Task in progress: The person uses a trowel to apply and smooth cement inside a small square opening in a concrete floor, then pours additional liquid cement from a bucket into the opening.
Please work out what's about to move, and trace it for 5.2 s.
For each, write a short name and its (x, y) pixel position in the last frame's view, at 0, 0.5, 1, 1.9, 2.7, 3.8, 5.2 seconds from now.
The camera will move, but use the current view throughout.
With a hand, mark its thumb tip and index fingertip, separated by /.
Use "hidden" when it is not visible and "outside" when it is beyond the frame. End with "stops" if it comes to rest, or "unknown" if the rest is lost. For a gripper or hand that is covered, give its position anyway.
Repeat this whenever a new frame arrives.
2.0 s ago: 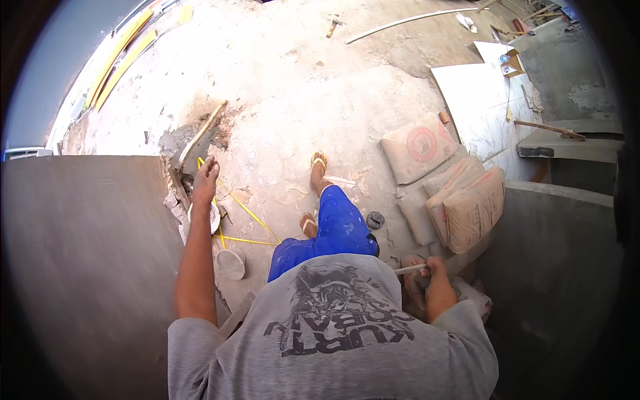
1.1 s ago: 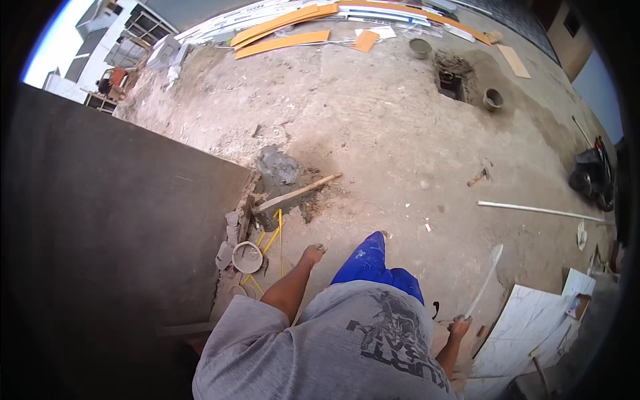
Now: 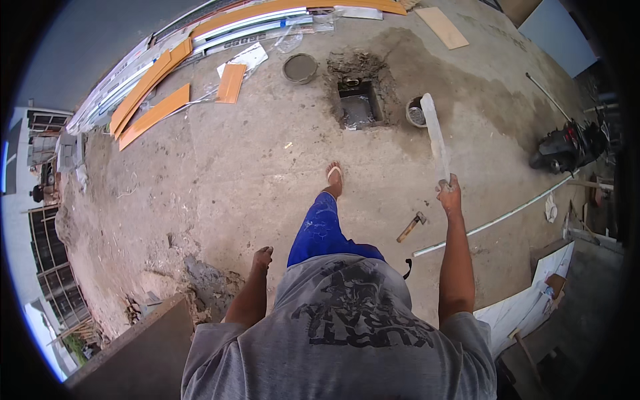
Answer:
long flat pale wooden stick: (436, 138) (401, 127) (388, 114) (355, 120) (349, 116) (344, 121) (362, 120)
left hand: (273, 247)/(270, 249) (315, 97)/(309, 99) (314, 122)/(307, 122) (339, 94)/(332, 83) unknown
right hand: (443, 181)/(444, 179) (406, 139)/(404, 144) (398, 122)/(402, 123) (368, 123)/(368, 123) (357, 119)/(357, 120) (350, 120)/(350, 122) (375, 123)/(377, 124)

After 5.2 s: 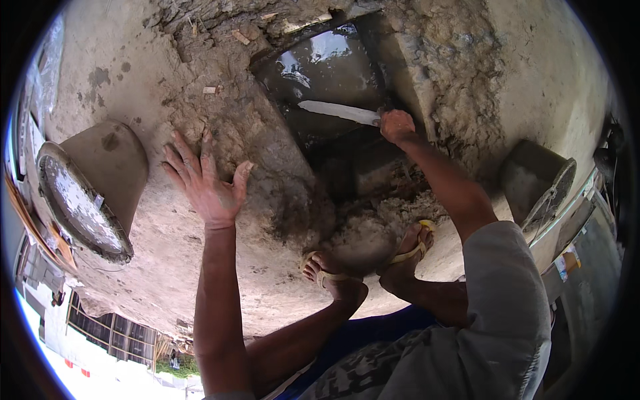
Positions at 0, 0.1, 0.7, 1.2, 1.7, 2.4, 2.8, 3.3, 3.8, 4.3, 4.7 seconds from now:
long flat pale wooden stick: (340, 112) (334, 112) (284, 110) (332, 114) (310, 109) (305, 102) (324, 107) (327, 111) (331, 114) (317, 112) (311, 112)
right hand: (380, 120)/(382, 117) (376, 117)/(380, 112) (297, 105)/(297, 106) (374, 121)/(376, 121) (345, 110)/(345, 110) (336, 99)/(336, 99) (367, 108)/(367, 104) (300, 100)/(301, 103) (368, 121)/(370, 120) (358, 120)/(358, 120) (349, 123)/(350, 119)

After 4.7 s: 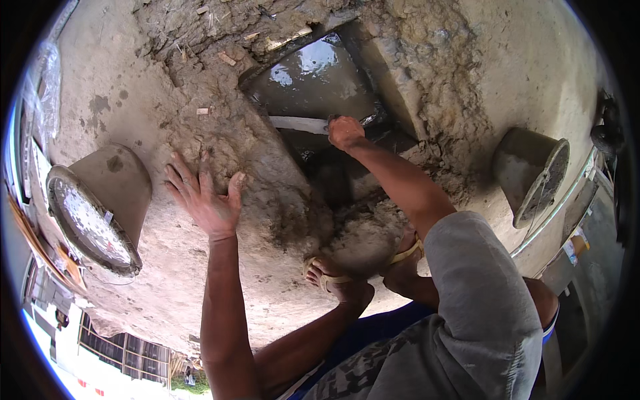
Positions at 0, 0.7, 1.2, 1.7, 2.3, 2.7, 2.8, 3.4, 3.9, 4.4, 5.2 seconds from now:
long flat pale wooden stick: (300, 124) (286, 118) (312, 113) (303, 118) (305, 116) (306, 114) (323, 113) (329, 123) (403, 164) (427, 173) (335, 164)
left hand: (241, 170)/(208, 151) (242, 171)/(208, 149) (244, 173)/(210, 151) (246, 173)/(211, 150) (248, 181)/(208, 152) (246, 176)/(209, 148) (246, 175)/(210, 148) (238, 170)/(207, 152) (243, 183)/(208, 154) (310, 243)/(293, 225) (348, 193)/(346, 195)
right hand: (337, 130)/(338, 127) (305, 113)/(305, 111) (352, 112)/(351, 111) (333, 112)/(335, 109) (280, 123)/(281, 125) (348, 111)/(350, 112) (366, 114)/(367, 114) (369, 132)/(370, 131) (436, 169)/(433, 162) (464, 186)/(472, 174) (390, 162)/(401, 140)

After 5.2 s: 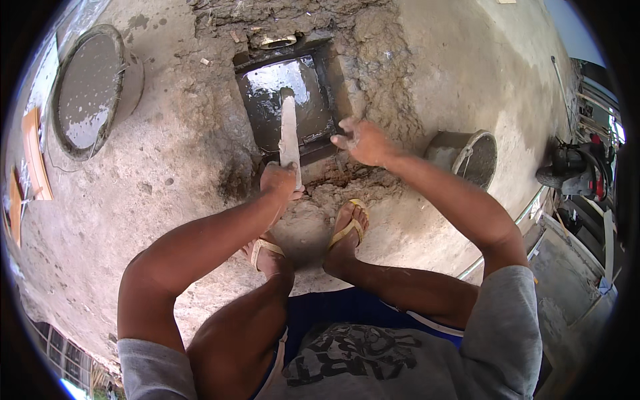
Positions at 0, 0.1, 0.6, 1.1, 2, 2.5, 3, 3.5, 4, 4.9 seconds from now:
long flat pale wooden stick: (289, 135) (290, 132) (300, 127) (334, 98) (452, 91) (452, 91) hidden hidden hidden hidden
grey cement-coated bucket with wire handle: (96, 92) (96, 92) (96, 92) (96, 92) (96, 92) (95, 88) (77, 97) hidden hidden hidden
left hand: (294, 165)/(292, 171) (296, 167)/(290, 166) (293, 157)/(285, 152) (334, 156)/(329, 144) (153, 388)/(148, 373) outside outside outside outside (124, 399)/(127, 397)
right hand: (334, 135)/(346, 127) (374, 86)/(387, 71) (395, 48)/(422, 32) (408, 41)/(429, 30) (81, 195)/(61, 161) (59, 104)/(76, 90) (49, 62)/(48, 66) unknown

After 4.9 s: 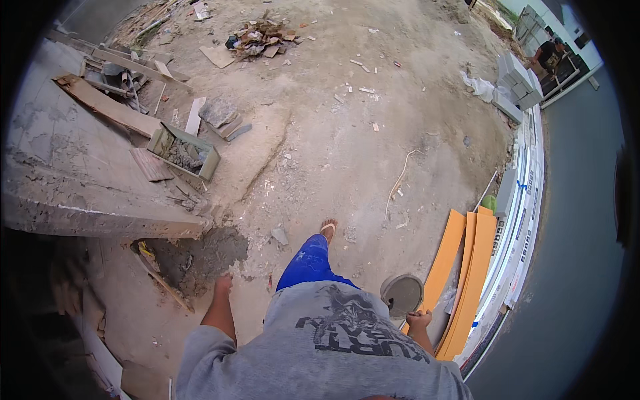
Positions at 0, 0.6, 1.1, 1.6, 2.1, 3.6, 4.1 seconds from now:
grey cement-coated bucket with wire handle: (402, 295) (416, 198) (421, 117) (396, 58) (377, 19) outside outside
left hand: (234, 272)/(232, 274) (284, 97)/(278, 97) (279, 78)/(275, 84) (298, 2)/(296, 4) (290, 2)/(286, 6) outside outside
right hand: (430, 311)/(424, 314) (441, 205)/(437, 206) (441, 122)/(438, 121) (419, 57)/(415, 56) (397, 17)/(394, 15) outside outside

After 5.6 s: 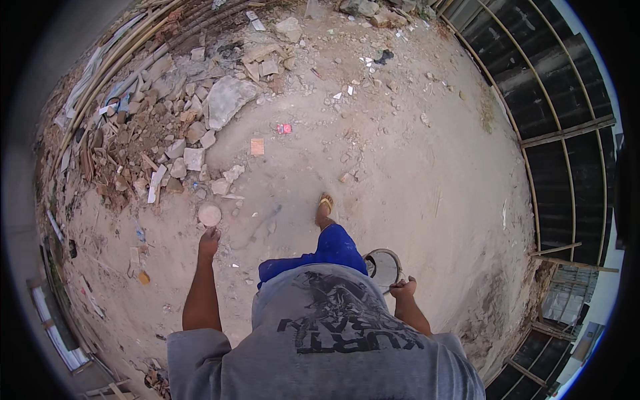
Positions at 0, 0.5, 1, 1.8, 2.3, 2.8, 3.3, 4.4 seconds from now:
grey cement-coated bucket with wire handle: (381, 270) (388, 146) (329, 75) (297, 55) (306, 48) (304, 46) (302, 30) (289, 22)
left hand: (218, 233)/(213, 229) (261, 243)/(260, 248) (275, 169)/(271, 174) (383, 126)/(381, 138) (373, 115)/(371, 129) (367, 109)/(364, 122) (363, 99)/(361, 111) (377, 96)/(378, 108)
right hand: (409, 278)/(405, 283) (403, 139)/(404, 142) (336, 72)/(337, 74) (301, 51)/(300, 51) (311, 44)/(312, 45) (311, 43)/(313, 41) (305, 36)/(305, 34) (293, 13)/(296, 12)

